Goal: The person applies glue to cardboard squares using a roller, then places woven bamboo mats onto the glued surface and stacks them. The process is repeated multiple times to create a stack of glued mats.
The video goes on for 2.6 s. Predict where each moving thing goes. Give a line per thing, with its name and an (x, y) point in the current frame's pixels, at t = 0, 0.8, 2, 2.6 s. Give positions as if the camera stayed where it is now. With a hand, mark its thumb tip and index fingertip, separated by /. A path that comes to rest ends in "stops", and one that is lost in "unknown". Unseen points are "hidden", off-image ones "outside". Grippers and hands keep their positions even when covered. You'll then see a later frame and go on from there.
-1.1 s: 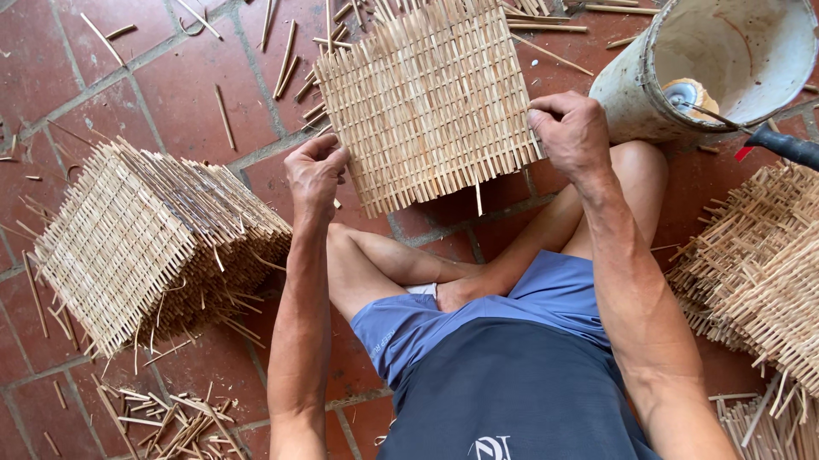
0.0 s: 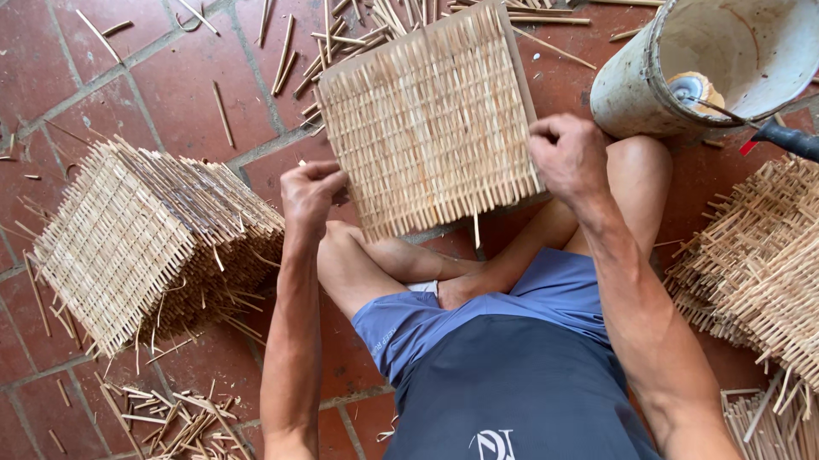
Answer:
woven bamboo mat: (429, 124) (430, 139) (463, 167) (442, 173)
left hand: (342, 169)/(342, 163) (342, 176)/(342, 163) (371, 218)/(355, 199) (369, 220)/(357, 202)
right hand: (532, 137)/(530, 129) (538, 161)/(534, 145) (549, 180)/(559, 176) (542, 188)/(546, 172)

